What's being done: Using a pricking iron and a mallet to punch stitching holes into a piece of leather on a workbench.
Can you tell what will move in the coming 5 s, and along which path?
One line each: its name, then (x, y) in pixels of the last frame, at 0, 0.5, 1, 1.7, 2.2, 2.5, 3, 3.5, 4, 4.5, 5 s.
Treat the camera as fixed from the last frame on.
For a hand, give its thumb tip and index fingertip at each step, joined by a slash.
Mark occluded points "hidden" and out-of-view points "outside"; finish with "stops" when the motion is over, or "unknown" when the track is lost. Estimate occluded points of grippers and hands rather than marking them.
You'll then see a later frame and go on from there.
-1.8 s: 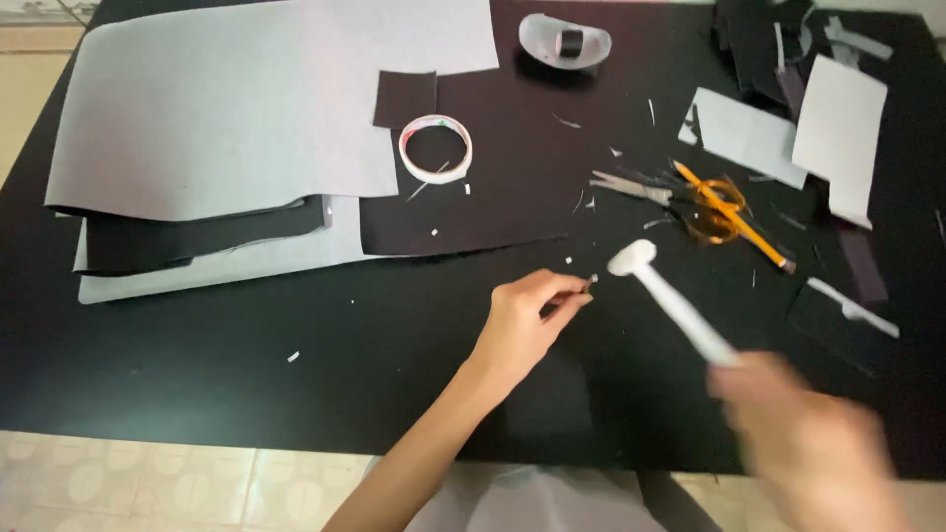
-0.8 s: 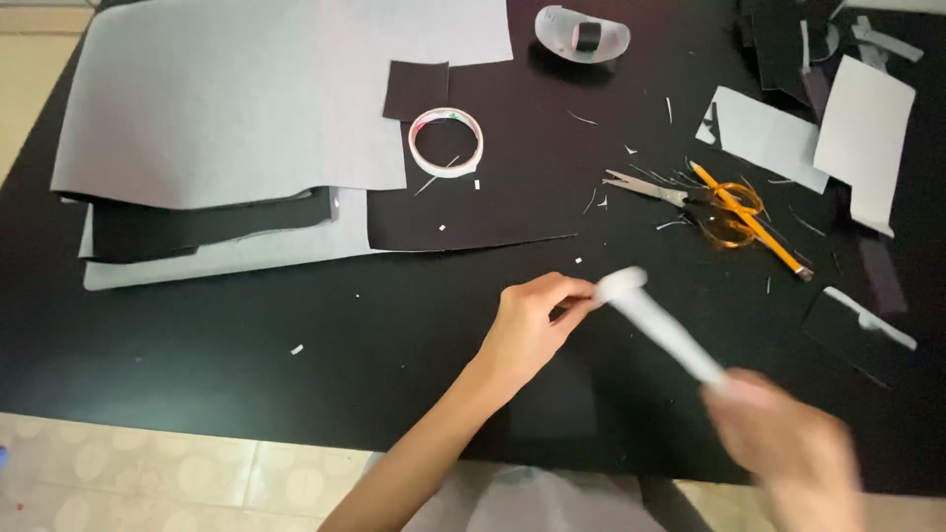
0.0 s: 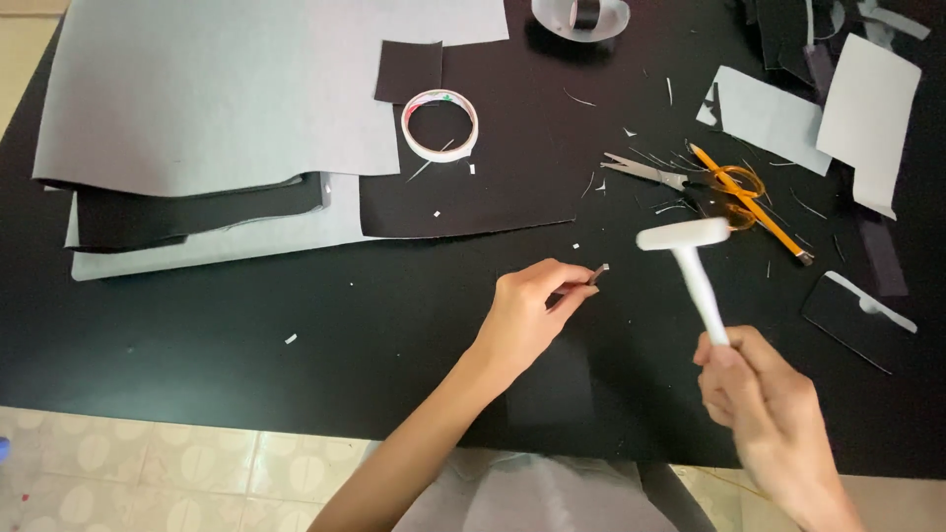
white mallet: (699, 293) (763, 288) (823, 283) (651, 273) stops
metal pricking iron: (596, 276) (596, 273) (599, 276) (596, 278) (616, 288) (653, 282) (639, 292) (637, 290) stops
left hand: (594, 291)/(592, 281) (592, 289)/(592, 282) (594, 292)/(594, 282) (583, 298)/(587, 283) (560, 316)/(568, 303) (551, 312)/(564, 305) (553, 311)/(566, 299) (549, 307)/(565, 297) (557, 314)/(566, 297) (556, 312)/(565, 308) (560, 316)/(564, 308)
right hand: (722, 349)/(699, 369) (767, 376)/(749, 356) (797, 351)/(783, 347) (588, 292)/(593, 265) (592, 290)/(592, 289) (616, 288)/(628, 293) (604, 300)/(613, 298) (601, 295)/(612, 296) (600, 298)/(609, 294) stops

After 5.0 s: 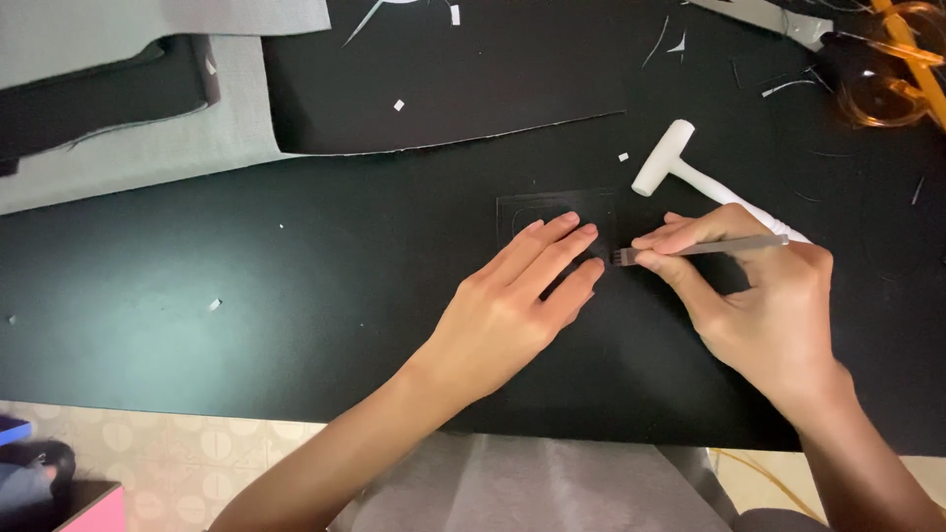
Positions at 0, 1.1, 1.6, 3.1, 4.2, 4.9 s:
white mallet: (724, 195) (724, 195) (724, 195) (724, 195) (762, 213) (763, 273)
metal pricking iron: (701, 248) (676, 257) (668, 258) (645, 253) (640, 255) (644, 245)
left hand: (584, 275)/(592, 268) (587, 282)/(592, 269) (620, 295)/(626, 244) (665, 248)/(660, 242) (644, 264)/(638, 257) (641, 265)/(639, 255)
right hand: (642, 250)/(657, 249) (636, 253)/(636, 253) (641, 255)/(633, 263) (674, 299)/(625, 291) (830, 260)/(788, 264) (824, 380)/(851, 375)

